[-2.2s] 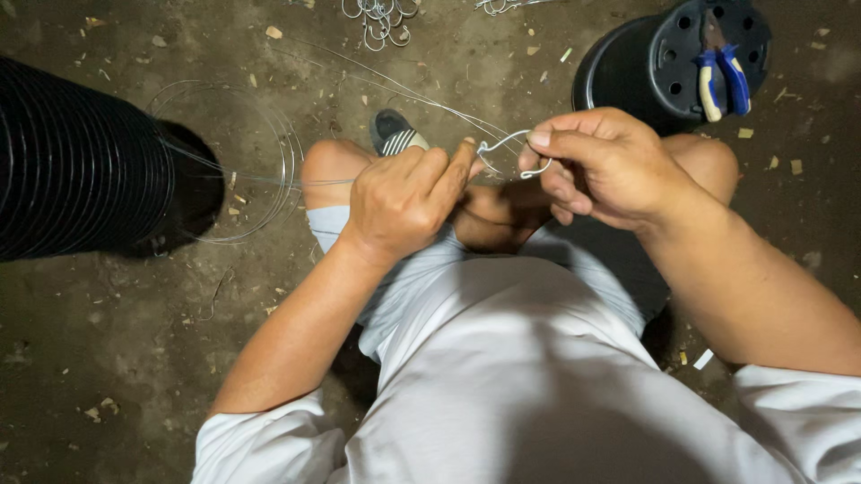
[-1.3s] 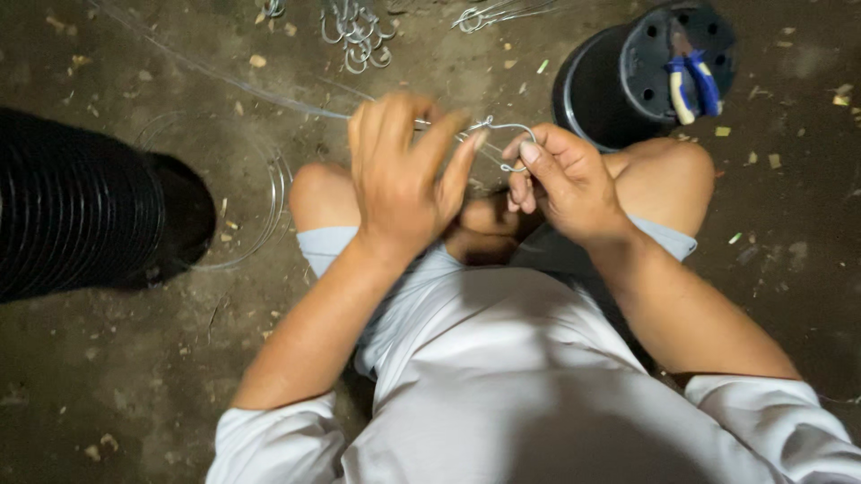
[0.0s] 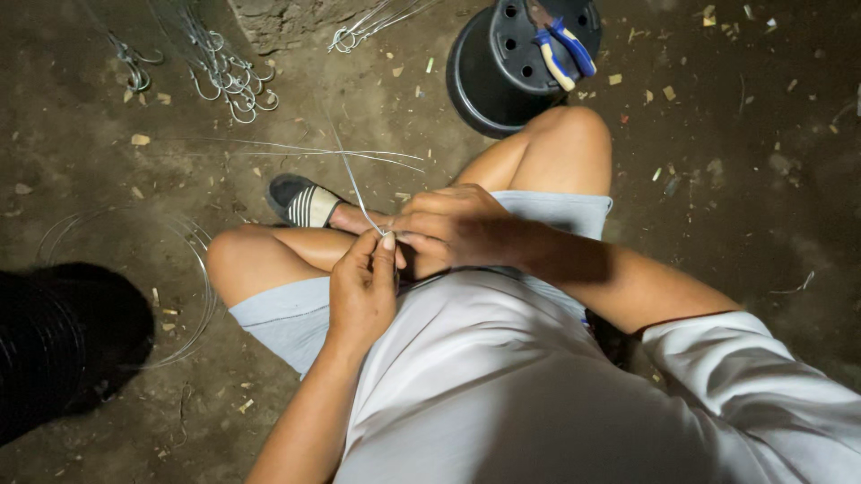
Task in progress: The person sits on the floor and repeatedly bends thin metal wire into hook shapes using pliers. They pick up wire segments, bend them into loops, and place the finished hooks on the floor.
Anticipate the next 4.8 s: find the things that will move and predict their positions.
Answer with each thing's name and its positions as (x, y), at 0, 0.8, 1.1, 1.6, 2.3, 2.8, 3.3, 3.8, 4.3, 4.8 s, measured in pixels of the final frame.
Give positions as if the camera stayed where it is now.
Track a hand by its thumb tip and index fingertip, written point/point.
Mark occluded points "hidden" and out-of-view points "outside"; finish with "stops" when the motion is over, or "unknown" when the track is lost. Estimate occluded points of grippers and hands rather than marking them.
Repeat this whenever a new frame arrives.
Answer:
blue and cream handled pliers: (557, 40) (557, 40) (523, 44) (540, 25) (358, 252) (361, 251) (385, 258) (369, 261) (371, 251) (372, 239)
metal hook with long wire strands: (385, 234) (397, 231) (359, 229) (320, 238) (298, 263) (303, 265) (330, 261) (308, 264) (319, 245) (319, 240)
left hand: (391, 238)/(401, 258) (398, 238)/(417, 242) (365, 236)/(380, 222) (333, 246)/(343, 239) (300, 273)/(298, 279) (305, 275)/(302, 281) (323, 276)/(347, 280) (319, 275)/(307, 276) (300, 257)/(328, 268) (297, 251)/(331, 249)
right hand: (411, 242)/(396, 225) (423, 225)/(419, 229) (518, 68)/(541, 19) (556, 47)/(570, 11) (406, 245)/(408, 238) (408, 239)/(414, 233) (430, 250)/(419, 251) (419, 252)/(419, 247) (414, 236)/(423, 234) (418, 221)/(423, 217)

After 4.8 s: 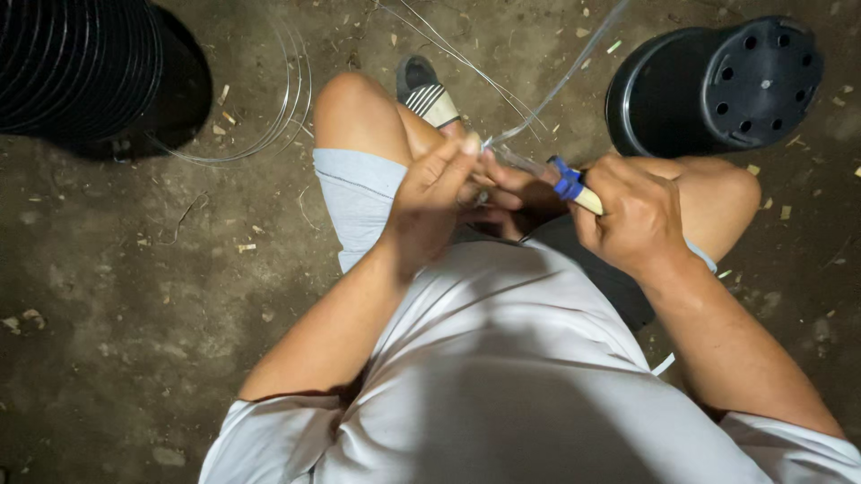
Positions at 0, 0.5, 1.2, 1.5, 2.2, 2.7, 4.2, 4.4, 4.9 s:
blue and cream handled pliers: (564, 181) (552, 182) (572, 194) (548, 174) (552, 182) (549, 168) (566, 197) (570, 191) (566, 185)
metal hook with long wire strands: (486, 144) (476, 139) (505, 163) (480, 143) (492, 156) (486, 137) (510, 174) (517, 162) (507, 158)
left hand: (474, 139)/(496, 161) (470, 150)/(458, 129) (501, 177)/(513, 200) (488, 159)/(468, 144) (466, 151)/(477, 188) (490, 183)/(466, 138) (488, 172)/(511, 185) (495, 171)/(509, 176) (497, 174)/(495, 166)
right hand: (577, 193)/(589, 193) (564, 197)/(581, 196) (566, 208)/(565, 203) (548, 190)/(568, 193) (554, 187)/(563, 190) (562, 187)/(571, 180) (576, 202)/(578, 205) (578, 196)/(593, 202) (575, 192)/(588, 190)

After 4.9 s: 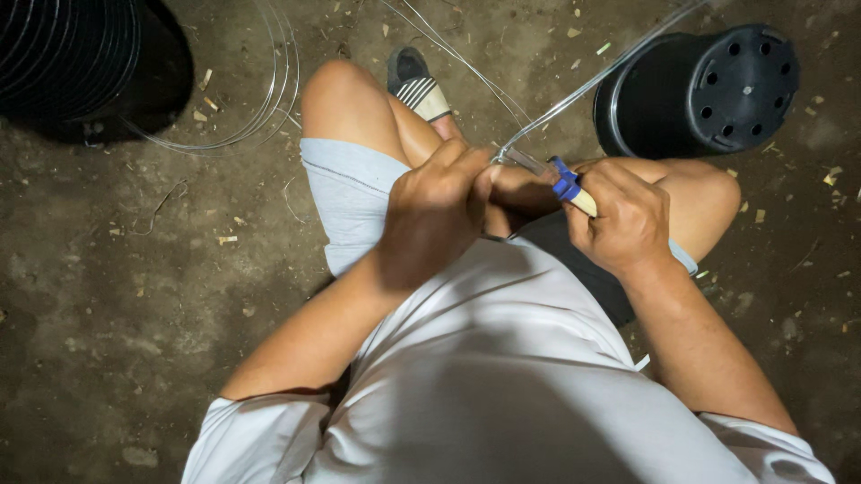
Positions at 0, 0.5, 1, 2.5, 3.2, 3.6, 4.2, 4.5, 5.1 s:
metal hook with long wire strands: (500, 155) (503, 155) (519, 156) (525, 148) (525, 139) (522, 128) (520, 130) (519, 130) (528, 132)
left hand: (492, 171)/(491, 163) (506, 166)/(508, 172) (500, 164)/(512, 177) (520, 163)/(522, 169) (526, 161)/(507, 151) (517, 140)/(516, 143) (517, 144)/(517, 145) (514, 144)/(511, 141) (516, 138)/(530, 166)
right hand: (565, 191)/(579, 189) (572, 194)/(584, 189) (580, 190)/(589, 195) (560, 208)/(560, 183) (566, 197)/(565, 175) (561, 193)/(560, 165) (552, 198)/(550, 171) (550, 201)/(547, 171) (557, 202)/(555, 181)

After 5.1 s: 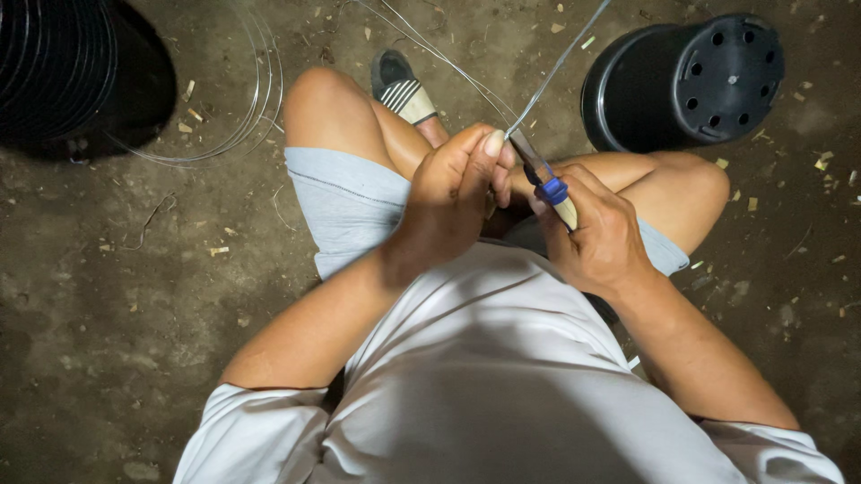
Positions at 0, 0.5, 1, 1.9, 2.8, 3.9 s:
blue and cream handled pliers: (548, 187) (549, 188) (579, 168) (581, 164) (580, 153) (646, 189)
metal hook with long wire strands: (507, 134) (510, 138) (505, 133) (487, 128) (484, 145) (499, 131)
left hand: (495, 141)/(510, 168) (494, 140)/(511, 171) (488, 136)/(517, 159) (495, 137)/(512, 137) (473, 105)/(493, 103) outside
right hand: (539, 202)/(537, 181) (538, 201)/(538, 177) (550, 195)/(553, 203) (523, 192)/(545, 191) (550, 192)/(575, 201) (625, 214)/(634, 217)

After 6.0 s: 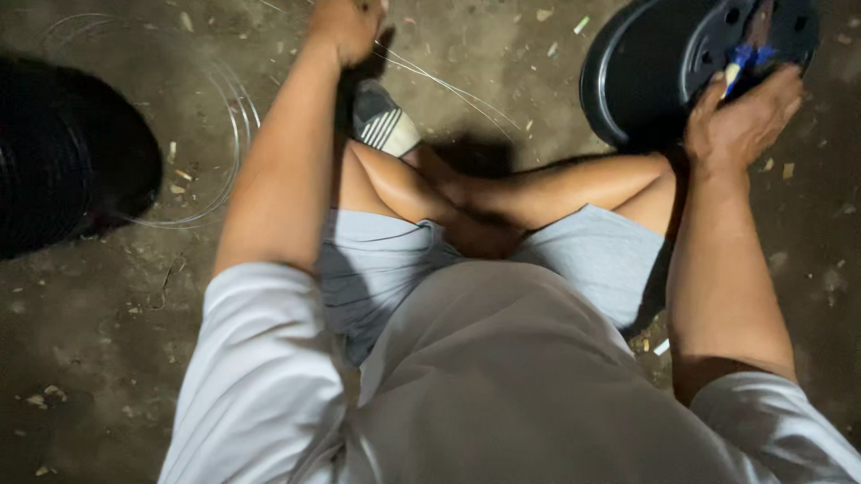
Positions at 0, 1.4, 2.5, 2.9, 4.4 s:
small metal wire hook: hidden hidden outside outside (447, 62)
left hand: (384, 6)/outside (358, 77)/(343, 53) (363, 82)/(349, 64) (366, 81)/(354, 68) (439, 63)/(456, 59)
right hand: (724, 86)/(790, 57) outside outside outside outside

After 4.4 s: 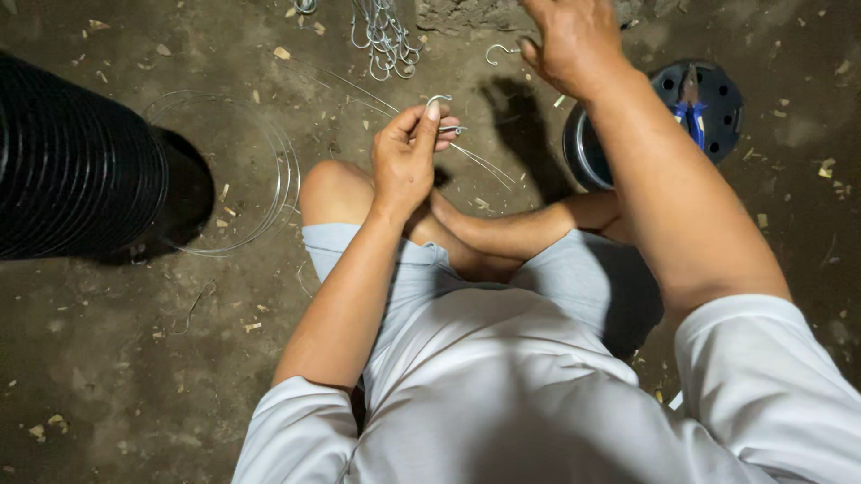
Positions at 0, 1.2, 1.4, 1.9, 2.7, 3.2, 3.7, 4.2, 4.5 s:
small metal wire hook: (441, 110) (704, 77) (698, 97) (619, 147) (562, 141) (483, 115) (458, 126) (435, 130) (434, 134)
left hand: (434, 109)/(448, 110) (647, 121)/(671, 94) (623, 155)/(642, 122) (570, 183)/(577, 169) (521, 177)/(542, 180) (462, 155)/(468, 155) (438, 157)/(446, 166) (424, 157)/(432, 164) (423, 157)/(433, 162)
right hand: (519, 39)/(520, 2) (737, 65)/(723, 39) (727, 79)/(718, 71) (647, 131)/(653, 130) (585, 121)/(583, 122) (531, 83)/(522, 97) (512, 156)/(515, 153) (520, 162)/(520, 160) (511, 166)/(517, 163)

